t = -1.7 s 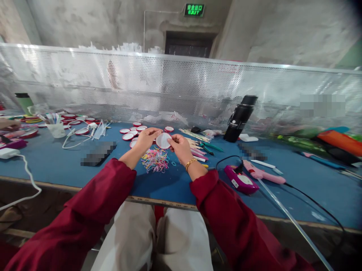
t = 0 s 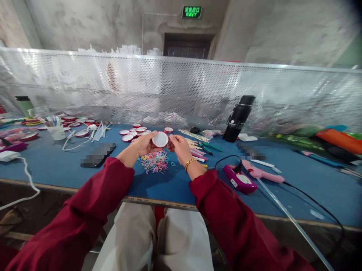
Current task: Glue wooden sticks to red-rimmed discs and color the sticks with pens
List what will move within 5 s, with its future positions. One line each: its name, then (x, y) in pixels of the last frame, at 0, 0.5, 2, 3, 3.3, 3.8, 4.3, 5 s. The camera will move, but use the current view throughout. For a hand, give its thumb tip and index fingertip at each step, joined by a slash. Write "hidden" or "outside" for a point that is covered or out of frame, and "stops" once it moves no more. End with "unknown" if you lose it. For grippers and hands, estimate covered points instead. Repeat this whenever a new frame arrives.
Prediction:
red-rimmed white disc: (160, 139) (153, 132) (151, 137) (155, 139) (157, 139) (158, 137) (158, 138) (157, 135)
left hand: (158, 132)/(161, 135) (147, 126)/(152, 128) (153, 133)/(154, 132) (157, 140)/(157, 141) (159, 135)/(159, 136) (159, 137)/(159, 128) (159, 137)/(159, 130) (158, 134)/(155, 128)
right hand: (169, 135)/(169, 140) (156, 150)/(156, 150) (156, 143)/(158, 143) (167, 133)/(165, 138) (165, 132)/(165, 122) (155, 151)/(160, 126) (155, 151)/(160, 129) (158, 142)/(161, 133)

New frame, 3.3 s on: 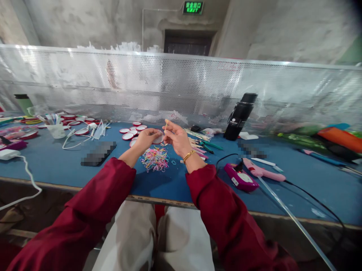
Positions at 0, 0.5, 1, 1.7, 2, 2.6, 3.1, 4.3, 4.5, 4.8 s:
left hand: (160, 134)/(160, 134) (160, 135)/(160, 127) (160, 135)/(159, 129) (158, 133)/(156, 126) (160, 133)/(157, 127) (157, 129)/(158, 128) (163, 145)/(162, 134) (157, 130)/(155, 138) stops
right hand: (166, 130)/(166, 120) (156, 149)/(161, 124) (156, 149)/(161, 127) (158, 141)/(162, 132) (165, 135)/(167, 134) (163, 136)/(164, 137) (165, 136)/(166, 137) (165, 130)/(169, 136) (168, 129)/(169, 136) (168, 129)/(169, 135)

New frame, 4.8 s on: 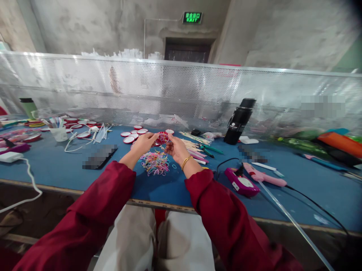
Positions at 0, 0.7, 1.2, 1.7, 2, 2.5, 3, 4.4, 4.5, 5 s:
left hand: (158, 135)/(156, 142) (157, 136)/(157, 144) (161, 147)/(159, 141) (161, 145)/(159, 142) (160, 146)/(159, 144) (158, 146)/(159, 143) (156, 137)/(158, 136) (159, 136)/(160, 136) stops
right hand: (168, 133)/(170, 139) (168, 133)/(171, 140) (169, 132)/(171, 141) (169, 132)/(170, 141) (168, 133)/(170, 141) (169, 132)/(170, 141) (167, 141)/(169, 135) stops

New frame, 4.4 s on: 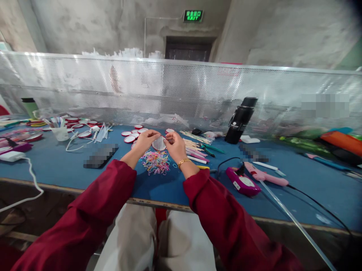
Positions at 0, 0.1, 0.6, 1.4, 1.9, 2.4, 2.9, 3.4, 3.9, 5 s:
left hand: (160, 135)/(160, 135) (160, 136)/(160, 136) (160, 134)/(160, 135) (162, 139)/(161, 137) (165, 148)/(163, 139) (163, 145)/(160, 138) (159, 134)/(158, 135) (166, 148)/(162, 132) (155, 131)/(158, 136) unknown
right hand: (165, 140)/(166, 137) (164, 141)/(165, 139) (165, 140)/(166, 139) (165, 140)/(166, 138) (172, 133)/(168, 135) (168, 135)/(167, 134) (164, 141)/(165, 143) (166, 141)/(168, 140) (166, 140)/(168, 141) (166, 137)/(165, 139)

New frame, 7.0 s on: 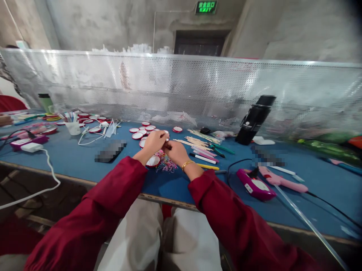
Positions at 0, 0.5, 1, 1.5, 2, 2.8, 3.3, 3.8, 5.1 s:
left hand: (168, 135)/(167, 140) (159, 125)/(161, 129) (162, 126)/(164, 131) (162, 124)/(163, 129) (171, 135)/(167, 144) (158, 123)/(158, 133) (155, 121)/(158, 129) (170, 140)/(167, 146) (166, 149)/(169, 148)
right hand: (163, 148)/(163, 150) (156, 155)/(157, 148) (153, 170)/(151, 153) (149, 158)/(154, 144) (165, 143)/(165, 145) (190, 128)/(188, 129) (183, 135)/(181, 136) (166, 146)/(168, 150) (171, 151)/(171, 152)

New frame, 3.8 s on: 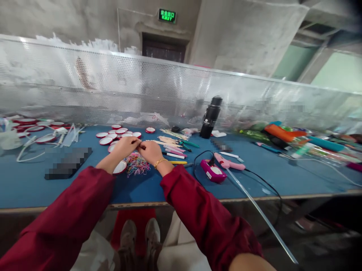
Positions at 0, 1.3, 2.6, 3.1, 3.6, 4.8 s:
red-rimmed white disc: (119, 167) (119, 167) (119, 167) (103, 158) (100, 163) (106, 164)
left hand: (141, 141)/(138, 147) (138, 150)/(142, 149) (131, 147)/(130, 141) (111, 164)/(107, 147) (108, 167)/(103, 151) (113, 170)/(111, 153)
right hand: (137, 147)/(140, 151) (144, 152)/(144, 153) (143, 156)/(134, 153) (129, 151)/(122, 151) unknown

